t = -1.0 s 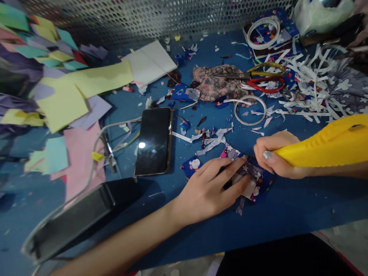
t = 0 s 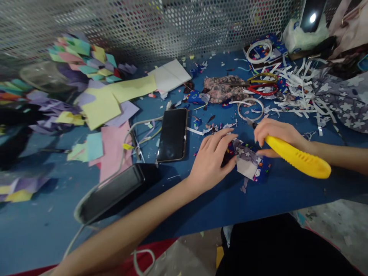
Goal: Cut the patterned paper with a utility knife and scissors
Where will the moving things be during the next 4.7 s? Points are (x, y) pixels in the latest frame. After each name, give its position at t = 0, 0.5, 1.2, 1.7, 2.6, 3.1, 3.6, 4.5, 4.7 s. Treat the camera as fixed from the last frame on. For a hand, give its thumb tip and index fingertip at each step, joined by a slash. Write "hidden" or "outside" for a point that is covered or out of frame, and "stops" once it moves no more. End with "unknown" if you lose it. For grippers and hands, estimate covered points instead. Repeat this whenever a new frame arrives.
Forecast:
yellow utility knife: (293, 156) (301, 178) (328, 152) (282, 141) (277, 152) stops
blue and purple patterned paper: (246, 159) (246, 159) (246, 168) (248, 168) (245, 168) (245, 169) (246, 168) (240, 153) (237, 151)
left hand: (231, 153)/(238, 138) (234, 152)/(235, 132) (243, 164)/(249, 157) (243, 162)/(250, 158) (236, 157)/(241, 159) (234, 157)/(236, 160) (233, 154)/(235, 163) (241, 154)/(239, 145) (237, 152)/(235, 149)
right hand: (257, 154)/(263, 149) (270, 165)/(276, 160) (283, 151)/(291, 141) (281, 148)/(287, 142) (269, 159)/(265, 159) (268, 159)/(264, 158) (266, 158)/(263, 157) (266, 148)/(263, 147) (265, 89)/(263, 84)

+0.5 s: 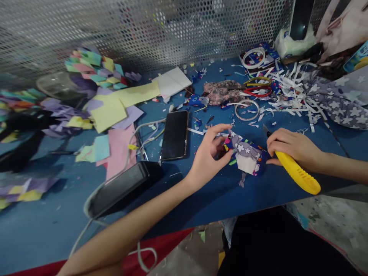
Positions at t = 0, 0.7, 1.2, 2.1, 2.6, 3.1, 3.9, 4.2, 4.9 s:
yellow utility knife: (294, 170) (316, 144) (277, 138) (270, 146) stops
scissors with red and yellow handles: (247, 87) (247, 87) (247, 87) (247, 87) (247, 87) (247, 87) (247, 87) (247, 87) (269, 66)
blue and purple patterned paper: (243, 154) (243, 162) (244, 162) (242, 162) (242, 163) (243, 162) (236, 149) (234, 146) (232, 140)
left hand: (231, 149)/(232, 129) (240, 159)/(246, 153) (240, 157)/(247, 153) (232, 152)/(237, 153) (231, 152)/(233, 155) (230, 149)/(231, 157) (237, 148)/(236, 142) (234, 147)/(232, 146) (228, 141)/(229, 143)
right hand: (265, 160)/(271, 156) (276, 145)/(284, 136) (276, 144)/(282, 138) (263, 153)/(260, 153) (262, 153)/(259, 153) (261, 152)/(259, 152) (259, 142)/(257, 143) (259, 91)/(257, 87) (273, 81)/(277, 74)

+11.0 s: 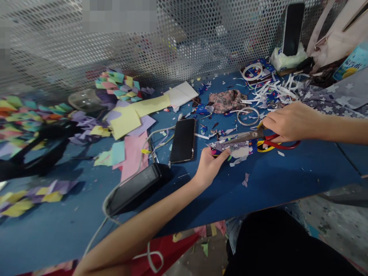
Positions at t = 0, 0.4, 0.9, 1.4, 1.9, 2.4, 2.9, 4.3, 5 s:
scissors with red and yellow handles: (256, 134) (256, 132) (255, 134) (255, 132) (250, 136) (252, 136) (250, 136) (243, 138) (245, 138)
left hand: (233, 147)/(232, 150) (232, 146)/(232, 148) (232, 147)/(232, 149) (234, 147)/(232, 150) (236, 149)/(234, 150) (236, 150)/(234, 151) (237, 151)/(235, 151) (241, 152)/(232, 159) (240, 152)/(235, 157)
right hand: (262, 143)/(268, 125) (261, 141)/(267, 124) (261, 142)/(265, 124) (260, 138)/(265, 124) (255, 145)/(261, 126) (256, 145)/(262, 127) (256, 146)/(259, 126) (248, 147)/(250, 128) (250, 145)/(254, 129)

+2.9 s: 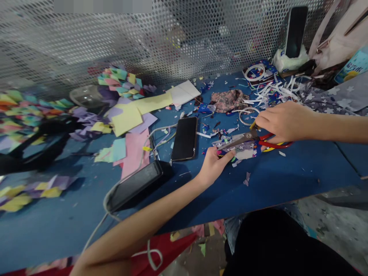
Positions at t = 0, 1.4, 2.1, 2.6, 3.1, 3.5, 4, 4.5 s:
scissors with red and yellow handles: (252, 136) (245, 137) (246, 138) (248, 133) (266, 114) (268, 135) (262, 135) (265, 130)
left hand: (239, 150)/(237, 150) (242, 150)/(233, 158) (242, 151)/(236, 156) (241, 150)/(236, 151) unknown
right hand: (258, 145)/(261, 126) (250, 146)/(252, 127) (252, 145)/(256, 129) (252, 140)/(260, 125) (266, 121)/(277, 114) (274, 133)/(278, 123) (268, 136)/(270, 123) (272, 133)/(272, 121)

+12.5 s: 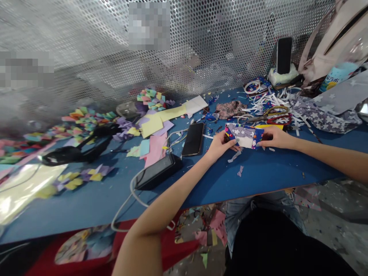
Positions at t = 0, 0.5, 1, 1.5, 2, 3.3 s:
left hand: (239, 140)/(235, 136) (234, 135)/(233, 126) (233, 135)/(233, 142) (236, 136)/(230, 145) (236, 139)/(237, 130) (233, 136)/(236, 124)
right hand: (255, 143)/(261, 143) (254, 148)/(261, 148) (254, 142)/(263, 150) (254, 145)/(260, 148) stops

